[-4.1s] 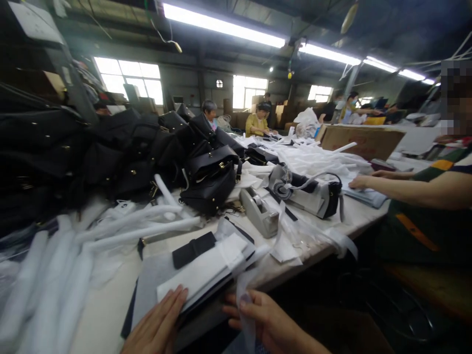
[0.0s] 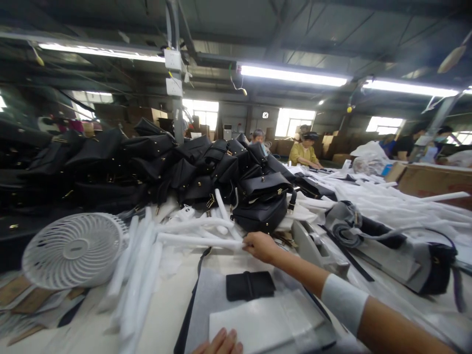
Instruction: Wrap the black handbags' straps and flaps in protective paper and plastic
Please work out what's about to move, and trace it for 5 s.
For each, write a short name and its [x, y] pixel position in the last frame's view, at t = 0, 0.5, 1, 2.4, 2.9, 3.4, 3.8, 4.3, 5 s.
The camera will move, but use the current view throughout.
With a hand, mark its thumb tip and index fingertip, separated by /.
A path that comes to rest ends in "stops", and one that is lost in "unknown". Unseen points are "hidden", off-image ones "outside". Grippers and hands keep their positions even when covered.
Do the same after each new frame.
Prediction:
translucent plastic wrapping strip: [237, 258] [225, 249] [224, 272] [240, 310] [247, 313] [254, 337] [255, 352] [248, 335] [251, 342]
right hand: [245, 247]/[246, 247] [219, 222]/[223, 229] [223, 261]/[215, 278] [256, 348]/[242, 349] [269, 333]/[254, 335] [275, 351]/[255, 346] outside outside/[254, 336] [256, 351]/[249, 339]

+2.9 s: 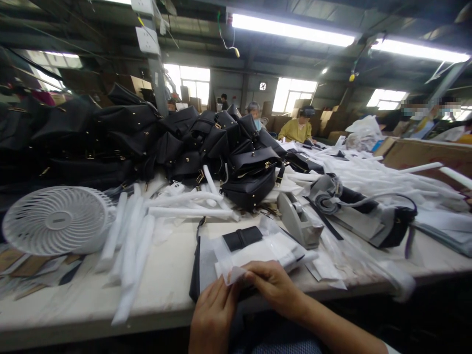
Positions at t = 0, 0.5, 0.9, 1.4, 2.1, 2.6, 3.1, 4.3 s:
translucent plastic wrapping strip: [227, 265] [232, 282] [232, 292] [228, 282] [230, 286] [230, 285] [232, 286] [234, 326]
left hand: [234, 299]/[240, 279] [229, 302]/[231, 284] [224, 302]/[226, 283] [220, 304]/[227, 289] [219, 296]/[228, 281] [221, 298]/[228, 282] [221, 308]/[230, 295] [217, 315]/[229, 296]
right hand: [243, 278]/[231, 280] [247, 290]/[231, 288] [246, 319]/[234, 317] [237, 302]/[232, 282] [234, 292]/[229, 284] [231, 287]/[230, 286] [238, 299]/[232, 295] outside

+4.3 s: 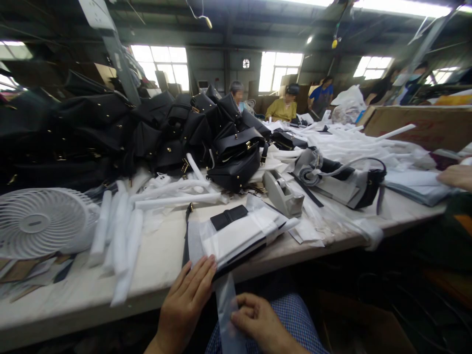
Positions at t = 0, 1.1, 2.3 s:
right hand: [231, 317]/[231, 314] [241, 320]/[231, 305] [227, 305]/[212, 309]

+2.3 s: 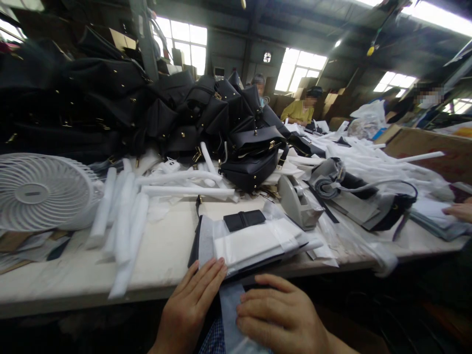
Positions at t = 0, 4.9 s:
translucent plastic wrapping strip: [232, 300] [245, 247]
left hand: [210, 288]/[226, 270] [205, 264]/[227, 247]
right hand: [249, 328]/[233, 331] [278, 256]/[277, 254]

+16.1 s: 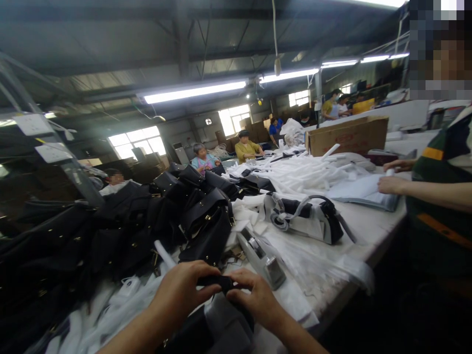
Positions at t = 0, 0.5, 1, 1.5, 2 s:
black handbag with white protective paper: [209, 323] [206, 333] [209, 335] [202, 340] outside
translucent plastic wrapping strip: [223, 320] [223, 325] [228, 327] [227, 328] [222, 330]
left hand: [217, 286]/[222, 276] [223, 285]/[226, 278] [224, 283]/[230, 277] [232, 288]/[235, 281] [228, 284]/[228, 282]

